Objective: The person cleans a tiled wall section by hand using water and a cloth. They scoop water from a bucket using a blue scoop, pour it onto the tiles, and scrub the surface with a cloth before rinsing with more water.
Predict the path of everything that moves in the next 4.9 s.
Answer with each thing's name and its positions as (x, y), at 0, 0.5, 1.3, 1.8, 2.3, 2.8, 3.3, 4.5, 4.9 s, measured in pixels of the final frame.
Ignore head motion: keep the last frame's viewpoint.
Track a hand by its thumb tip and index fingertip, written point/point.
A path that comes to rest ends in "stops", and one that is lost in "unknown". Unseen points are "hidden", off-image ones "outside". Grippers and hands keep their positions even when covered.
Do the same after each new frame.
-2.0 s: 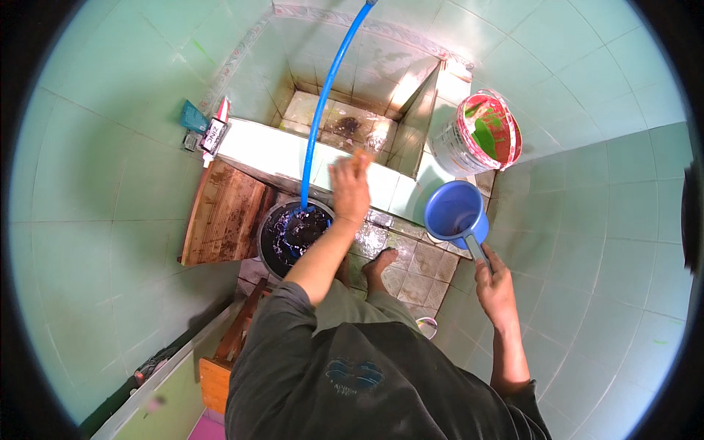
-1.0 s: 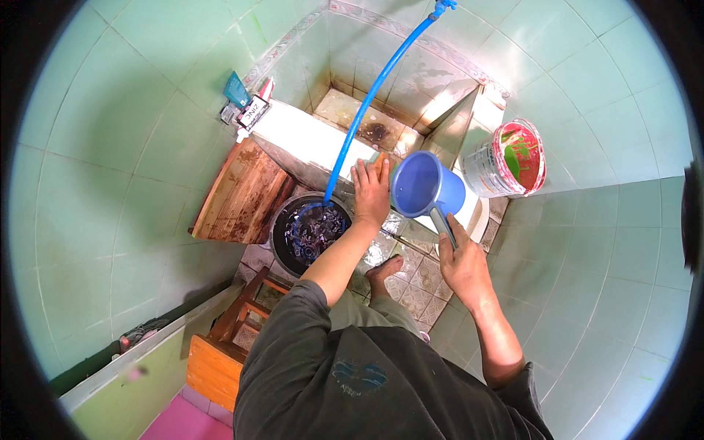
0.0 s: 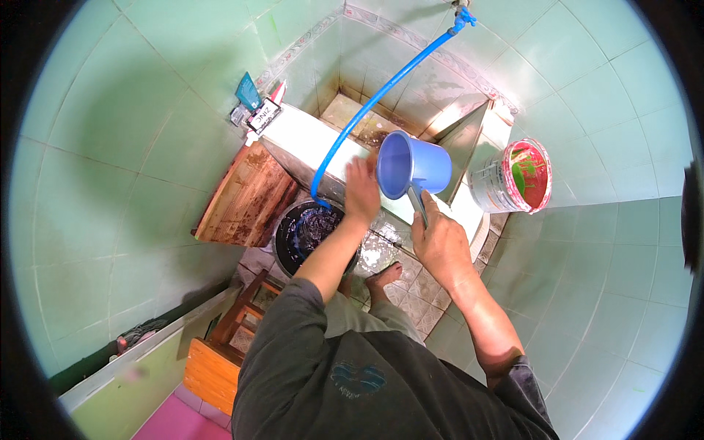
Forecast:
blue plastic water scoop: (412, 167) (408, 159) (405, 156) (410, 145) (460, 201) (493, 254) (490, 245) (435, 186) (429, 184)
orange scrub brush: (368, 161) (289, 145) (321, 131) (317, 139) (352, 179) (438, 229) (382, 167) (371, 177) (314, 134)
left hand: (371, 180)/(371, 156) (298, 153)/(293, 137) (324, 139)/(320, 131) (319, 150)/(318, 133) (359, 193)/(355, 167) (454, 251)/(465, 230) (398, 181)/(393, 157) (367, 201)/(371, 171) (312, 147)/(311, 127)
right hand: (419, 217)/(429, 195) (437, 213)/(441, 194) (419, 214)/(429, 189) (423, 209)/(430, 180) (471, 267)/(482, 242) (492, 310)/(504, 292) (475, 303)/(491, 282) (443, 254)/(455, 227) (441, 253)/(452, 226)

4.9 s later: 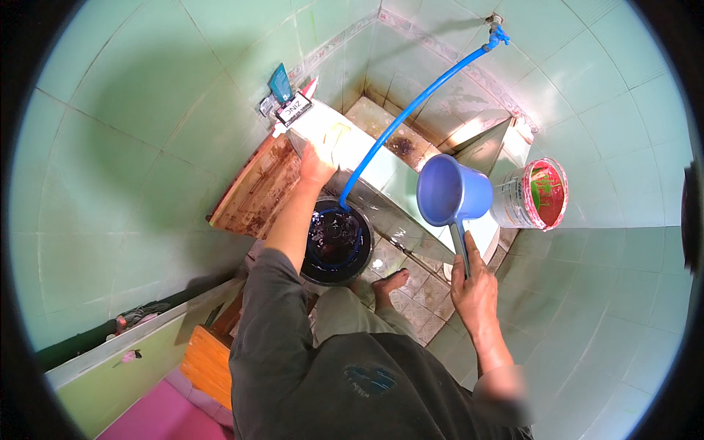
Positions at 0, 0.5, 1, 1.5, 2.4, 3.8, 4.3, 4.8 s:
blue plastic water scoop: (453, 192) (432, 174) (431, 179) (408, 236) (335, 234) (396, 313) (443, 292) (506, 288)
orange scrub brush: (336, 134) (321, 123) stops
left hand: (337, 146)/(338, 126) (330, 133)/(325, 112) (333, 131)/(324, 117) (373, 231)/(374, 244) (334, 334)/(334, 334) (314, 336)/(315, 335) (319, 312)/(317, 314) (404, 219)/(392, 224)
right hand: (459, 260)/(471, 234) (438, 246)/(450, 216) (442, 253)/(455, 225) (426, 313)/(430, 285) (348, 253)/(345, 240) (399, 326)/(401, 318) (448, 296)/(443, 300) (505, 291)/(502, 294)

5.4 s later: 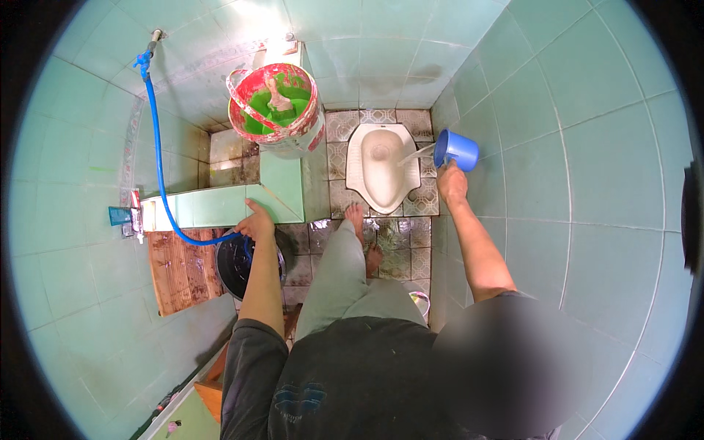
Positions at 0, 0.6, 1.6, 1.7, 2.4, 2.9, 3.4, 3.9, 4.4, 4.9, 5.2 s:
blue plastic water scoop: (455, 152) (449, 168) (444, 174) (443, 173) (438, 173) (435, 178) (441, 186) (448, 156) (413, 209) (294, 271) (254, 263)
left hand: (247, 196)/(233, 232) (251, 196)/(232, 232) (250, 197)/(233, 233) (251, 197)/(233, 232) (251, 198)/(232, 233) (253, 197)/(234, 232) (254, 197)/(234, 234) (255, 196)/(235, 231) (259, 192)/(237, 229) (259, 278)/(259, 279) (268, 335)/(278, 339)
right hand: (443, 166)/(452, 163) (446, 188)/(455, 179) (444, 195)/(451, 186) (444, 194)/(451, 185) (440, 195)/(446, 184) (438, 199)/(444, 188) (435, 208)/(446, 196) (437, 195)/(447, 176) (420, 224)/(429, 219) (316, 291)/(315, 277) (274, 281)/(270, 271)

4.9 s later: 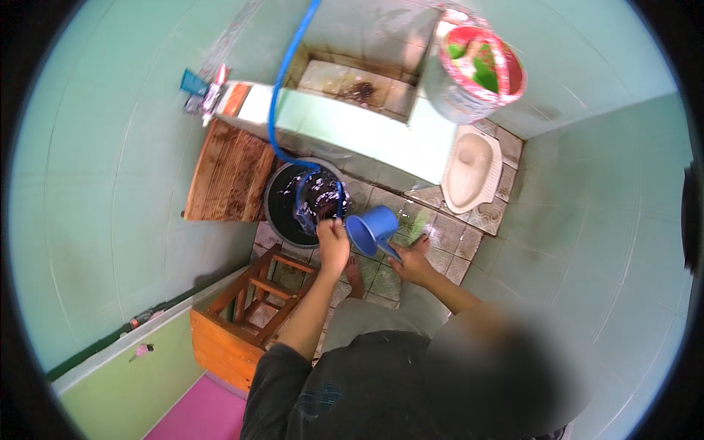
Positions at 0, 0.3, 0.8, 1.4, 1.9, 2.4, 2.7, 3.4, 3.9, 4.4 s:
blue plastic water scoop: (372, 230) (316, 204) (317, 209) (349, 273) (389, 285) (409, 288) (409, 289) (411, 282) (420, 250) (324, 224)
left hand: (337, 222)/(332, 223) (305, 285)/(310, 293) (321, 291)/(325, 292) (349, 259)/(352, 260) (350, 261)/(346, 264) (345, 235)/(343, 241) (345, 236)/(342, 243) (318, 258)/(318, 266) (315, 241)/(329, 257) (336, 241)/(357, 246)
right hand: (389, 259)/(390, 244) (332, 231)/(330, 219) (330, 215)/(335, 213) (371, 310)/(375, 291) (396, 308)/(401, 298) (397, 283)/(406, 278) (401, 276)/(409, 273) (415, 273)/(422, 276) (432, 255)/(434, 262) (354, 252)/(350, 252)

